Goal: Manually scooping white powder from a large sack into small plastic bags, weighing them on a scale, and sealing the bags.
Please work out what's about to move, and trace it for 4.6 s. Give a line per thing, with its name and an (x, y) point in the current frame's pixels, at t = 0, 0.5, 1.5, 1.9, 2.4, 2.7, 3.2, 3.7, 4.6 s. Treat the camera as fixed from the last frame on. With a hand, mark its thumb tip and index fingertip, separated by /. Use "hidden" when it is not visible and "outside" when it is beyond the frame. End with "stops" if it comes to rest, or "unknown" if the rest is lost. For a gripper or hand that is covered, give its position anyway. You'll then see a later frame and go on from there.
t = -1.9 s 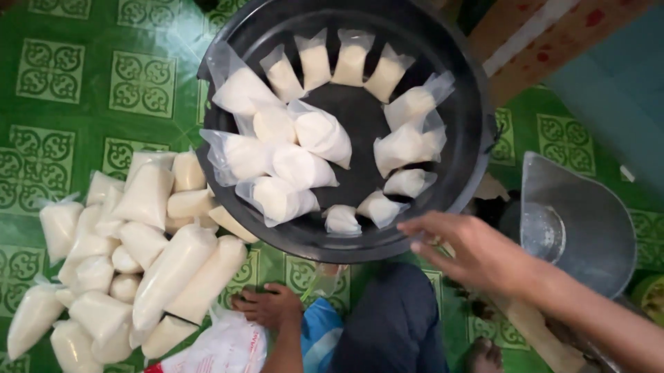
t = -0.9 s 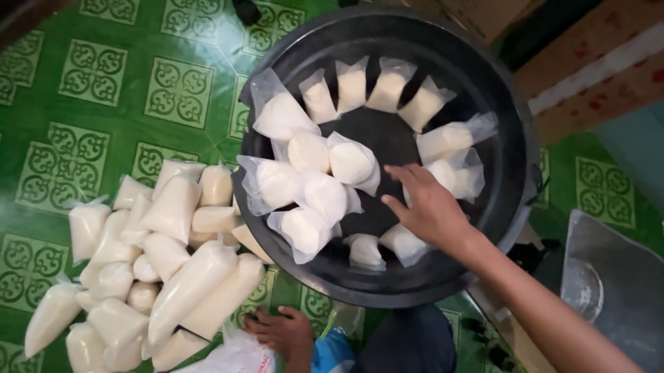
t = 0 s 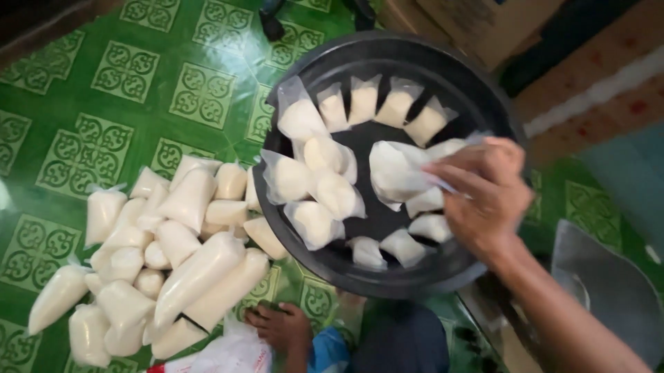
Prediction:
clear plastic bag of white powder: (398, 172) outside outside outside outside outside outside outside outside
left hand: (282, 304)/(257, 305) (280, 302)/(255, 303) outside outside outside outside outside outside outside
right hand: (442, 176)/(429, 169) outside outside outside outside outside outside outside outside

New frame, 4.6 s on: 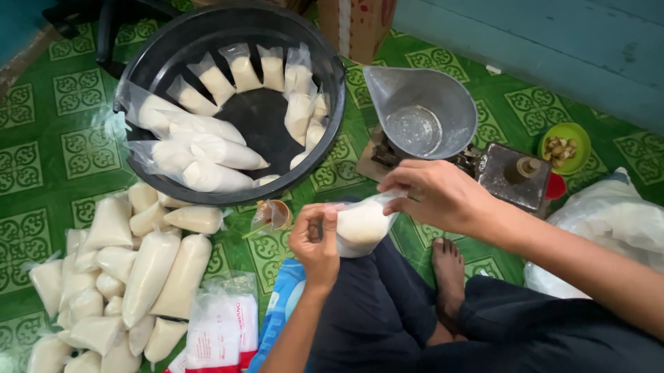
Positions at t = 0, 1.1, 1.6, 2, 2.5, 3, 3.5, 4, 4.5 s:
clear plastic bag of white powder: (362, 225) (369, 244) (376, 369) outside outside (397, 257) (382, 217) (386, 223) (379, 230)
left hand: (335, 208)/(336, 213) (352, 246)/(345, 249) outside/(401, 311) outside outside (413, 269)/(398, 235) (396, 228)/(374, 198) (415, 272)/(362, 222) (398, 235)/(383, 179)
right hand: (381, 209)/(387, 191) (364, 230)/(390, 227) (391, 341)/(428, 343) outside outside (470, 291)/(440, 201) (355, 272)/(397, 212) (366, 245)/(370, 188) (385, 238)/(364, 211)

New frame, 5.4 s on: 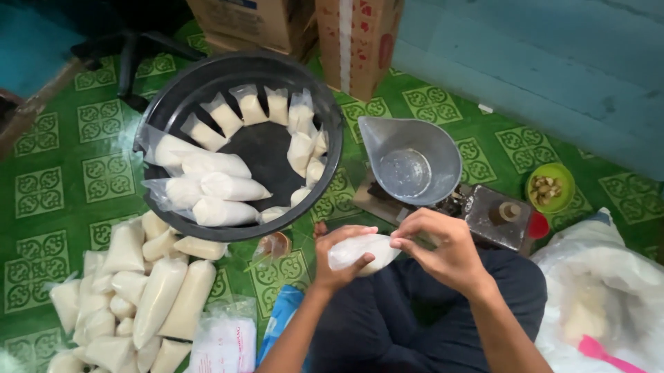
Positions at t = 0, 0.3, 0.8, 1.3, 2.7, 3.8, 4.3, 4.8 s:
clear plastic bag of white powder: (363, 253) (361, 251) (366, 254) (379, 295) (353, 250) (346, 254) (354, 253) (356, 252)
left hand: (382, 259)/(373, 233) (376, 253)/(374, 233) (394, 284)/(374, 232) (389, 323)/(384, 283) (346, 241)/(339, 240) (333, 243)/(325, 243) (356, 295)/(294, 258) (329, 310)/(325, 300)
right hand: (391, 242)/(392, 240) (355, 252)/(364, 218) (366, 218)/(388, 231) (376, 256)/(413, 266) (408, 198)/(370, 204) (377, 265)/(392, 209) (378, 224)/(377, 232) (385, 230)/(386, 230)

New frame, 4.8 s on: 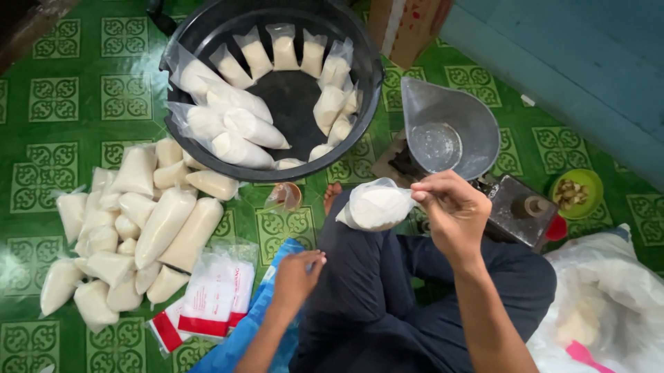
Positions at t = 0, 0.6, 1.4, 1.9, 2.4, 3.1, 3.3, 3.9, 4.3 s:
clear plastic bag of white powder: (377, 205) (379, 212) (391, 207) (401, 208) (392, 205) (388, 205) (381, 207) (382, 210) (373, 212)
left hand: (328, 262)/(326, 252) (369, 213)/(367, 189) (395, 227)/(392, 196) (368, 223)/(376, 184) (357, 224)/(349, 206) (372, 220)/(360, 203) (363, 221)/(350, 200) (351, 200)/(349, 201) (346, 205)/(344, 199)
right hand: (413, 190)/(415, 190) (407, 194)/(410, 193) (414, 187)/(414, 188) (417, 189)/(418, 190) (412, 186)/(413, 189) (407, 191)/(406, 194) (411, 192)/(410, 196) (417, 196)/(418, 194) (378, 216)/(391, 181)

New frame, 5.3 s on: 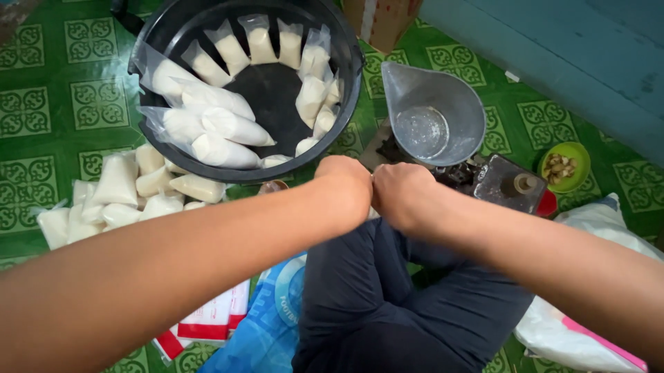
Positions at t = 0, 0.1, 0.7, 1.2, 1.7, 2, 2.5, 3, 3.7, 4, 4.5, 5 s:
clear plastic bag of white powder: (372, 210) (372, 212) (368, 215) (367, 217) (368, 216) (369, 217) (369, 218) (372, 219) (375, 218) (373, 219) (373, 222) (373, 239)
left hand: (348, 194)/(355, 195) (348, 197)/(351, 200) (360, 211)/(345, 206) (364, 215)/(347, 206) (365, 215)/(350, 202) (368, 218)/(351, 203) (367, 212)/(351, 202) (360, 210)/(350, 206) (359, 195)/(348, 205) (356, 195)/(345, 206) (354, 203)/(351, 215) (339, 236)/(350, 234)
right hand: (374, 195)/(389, 198) (379, 194)/(394, 203) (371, 213)/(396, 205) (381, 211)/(399, 206) (385, 211)/(400, 206) (387, 210)/(400, 204) (391, 206)/(399, 206) (381, 213)/(402, 208) (386, 207)/(409, 207) (387, 206)/(407, 207) (393, 216)/(401, 214) (394, 231)/(399, 231)

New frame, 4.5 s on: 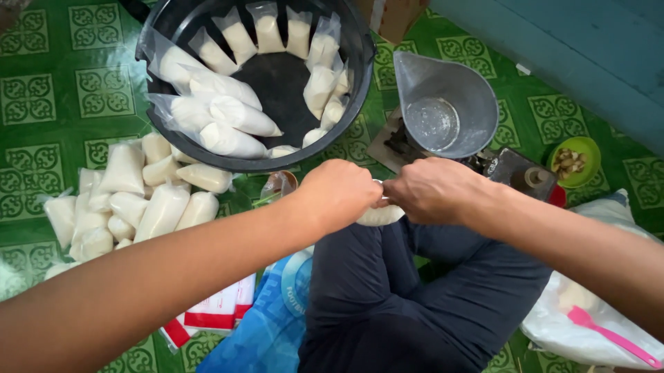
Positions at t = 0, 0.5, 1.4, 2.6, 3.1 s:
clear plastic bag of white powder: (381, 210) (381, 226) (389, 225) (384, 218) (388, 227)
left hand: (362, 190)/(359, 203) (347, 223)/(358, 221) (380, 222)/(364, 216) (349, 222)/(352, 227) (366, 226)/(354, 235)
right hand: (402, 204)/(409, 202) (403, 219)/(407, 219) (401, 214)/(412, 220) (400, 214)/(416, 228) (406, 227)/(420, 234)

